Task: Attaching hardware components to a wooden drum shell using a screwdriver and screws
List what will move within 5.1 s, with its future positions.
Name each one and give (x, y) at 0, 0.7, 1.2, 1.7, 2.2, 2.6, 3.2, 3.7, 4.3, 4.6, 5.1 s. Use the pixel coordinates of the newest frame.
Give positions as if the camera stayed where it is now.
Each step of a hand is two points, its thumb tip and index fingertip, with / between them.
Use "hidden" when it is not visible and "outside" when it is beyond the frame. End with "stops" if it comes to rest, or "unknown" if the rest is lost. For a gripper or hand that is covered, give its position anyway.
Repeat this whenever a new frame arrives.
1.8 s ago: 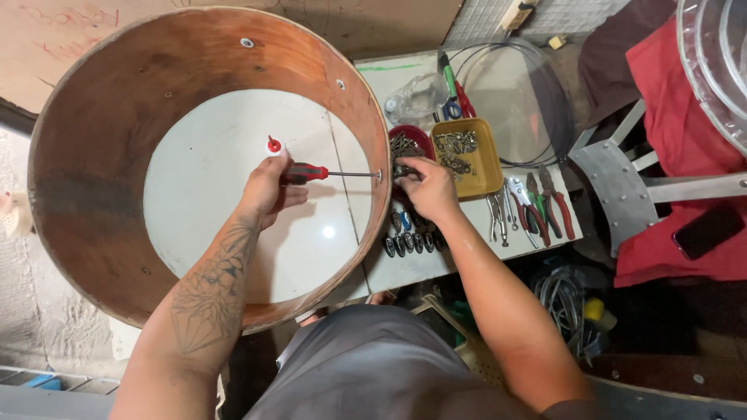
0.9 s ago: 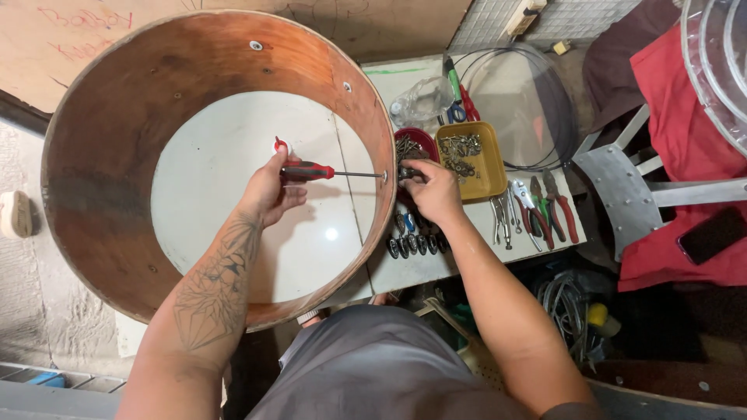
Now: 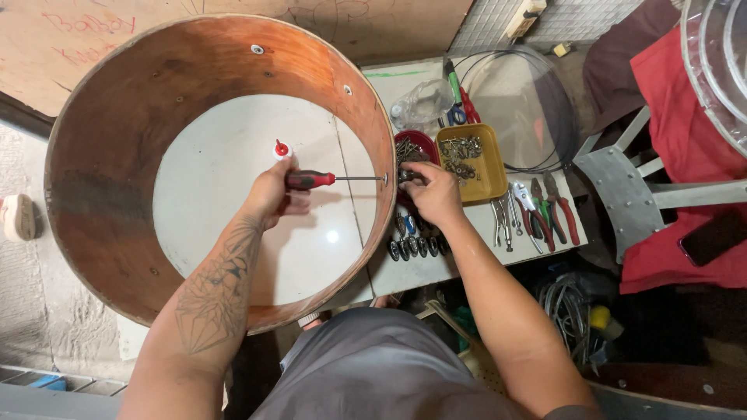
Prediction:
left hand: (293, 158)/(304, 175) (299, 173)/(290, 155) (303, 182)/(296, 162) (300, 175)/(293, 161) (299, 176)/(293, 157) (301, 168)/(294, 159) (300, 172)/(294, 163) (297, 159)/(301, 169) (294, 162)/(299, 173) (299, 170)/(300, 170) (302, 175)/(299, 164)

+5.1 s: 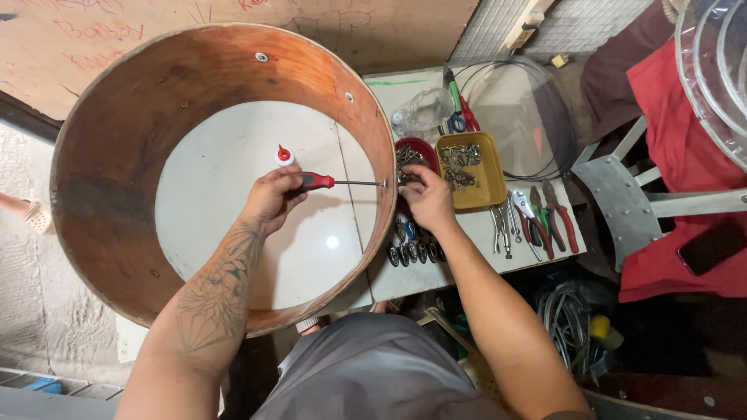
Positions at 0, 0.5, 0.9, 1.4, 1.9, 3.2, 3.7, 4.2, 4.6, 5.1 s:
left hand: (302, 180)/(299, 169) (301, 181)/(299, 169) (300, 180)/(291, 167) (302, 185)/(293, 170) (305, 169)/(302, 174) (298, 165)/(302, 178) (300, 170)/(300, 174) (301, 173)/(294, 164) (301, 168)/(300, 175) (300, 165)/(303, 174)

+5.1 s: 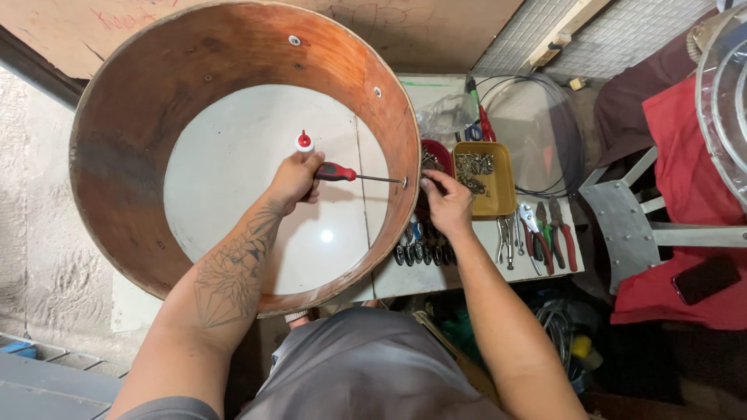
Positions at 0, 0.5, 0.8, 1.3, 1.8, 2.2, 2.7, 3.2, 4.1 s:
left hand: (323, 155)/(323, 164) (322, 153)/(324, 164) (326, 175)/(325, 157) (328, 174)/(324, 155) (326, 176)/(318, 152) (320, 156)/(321, 165) (312, 147)/(325, 164) (324, 169)/(318, 154) (326, 166)/(323, 160)

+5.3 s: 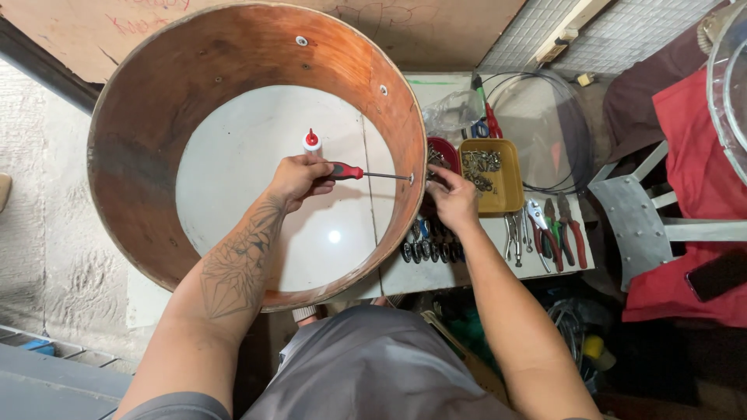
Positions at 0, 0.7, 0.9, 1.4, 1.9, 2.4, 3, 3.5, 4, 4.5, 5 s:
red and black screwdriver: (354, 173) (355, 174) (356, 172) (357, 166) (355, 170) (357, 173) (299, 145) (270, 178) (330, 187) (370, 200) (379, 196)
left hand: (332, 166)/(329, 164) (333, 165)/(332, 163) (333, 166)/(331, 155) (335, 152)/(330, 159) (329, 152)/(331, 164) (334, 158)/(332, 168) (243, 134)/(243, 149) (222, 167)/(218, 174) (270, 185)/(259, 193) (320, 210)/(303, 204) (339, 208)/(322, 191)
right hand: (428, 186)/(431, 166) (428, 184)/(431, 165) (427, 186)/(431, 166) (426, 184)/(431, 165) (427, 186)/(432, 165) (426, 186)/(430, 166) (372, 242)/(413, 208) (401, 176)/(422, 144) (405, 129)/(416, 98) (481, 261)/(481, 271) (485, 278)/(484, 280)

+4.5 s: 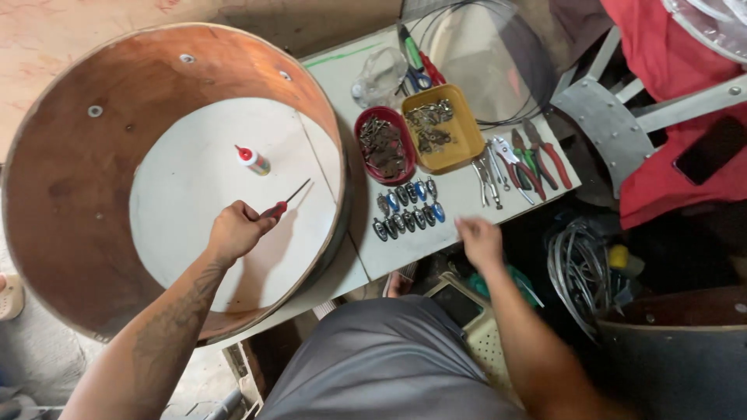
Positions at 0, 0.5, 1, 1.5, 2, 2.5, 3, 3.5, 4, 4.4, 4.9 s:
red and black screwdriver: (279, 209) (305, 196) (299, 195) (278, 193) stops
small white bottle with red nozzle: (253, 161) (253, 161) (253, 161) (253, 161) (251, 160) (244, 173) (241, 199) (236, 203) (228, 204) stops
chrome drum lug: (432, 188) (432, 188) (433, 187) (440, 187) (454, 175) (359, 162) (327, 173) stops
left hand: (272, 223)/(255, 223) (297, 213)/(278, 201) (287, 229)/(271, 201) (267, 196)/(245, 194) (265, 159)/(249, 153) (263, 188)/(240, 156) (246, 212)/(230, 185) (241, 215)/(233, 187) (234, 203)/(230, 186) stops
right hand: (453, 219)/(458, 228) (465, 233)/(465, 235) (434, 192)/(440, 185) (437, 189)/(442, 186) (460, 167)/(449, 153) (363, 164)/(350, 138) (329, 180)/(317, 152) (323, 184)/(317, 156) stops

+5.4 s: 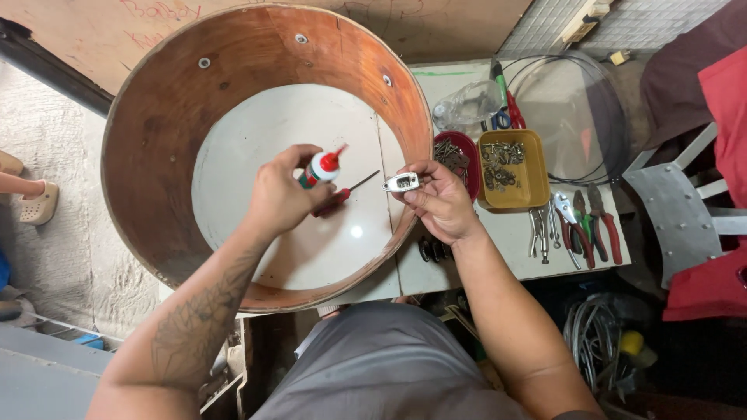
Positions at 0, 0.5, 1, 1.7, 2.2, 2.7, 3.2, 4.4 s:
small white bottle with red nozzle: (321, 168) (335, 149) (339, 160) stops
chrome drum lug: (403, 182) (433, 186) (487, 202) (500, 231) (459, 231) (440, 230) (433, 213) (376, 194)
left hand: (329, 190)/(319, 154) (344, 165)/(333, 145) (343, 180)/(320, 147) (319, 199)/(292, 173) (360, 198)/(352, 180) (369, 207)/(362, 173) (421, 229)/(437, 188) (376, 204)/(371, 183)
right hand: (407, 195)/(413, 168) (433, 199)/(440, 168) (483, 214)/(498, 183) (494, 239)/(504, 222) (456, 244)/(463, 221) (441, 242)/(449, 213) (428, 223)/(443, 184) (506, 162)/(500, 161)

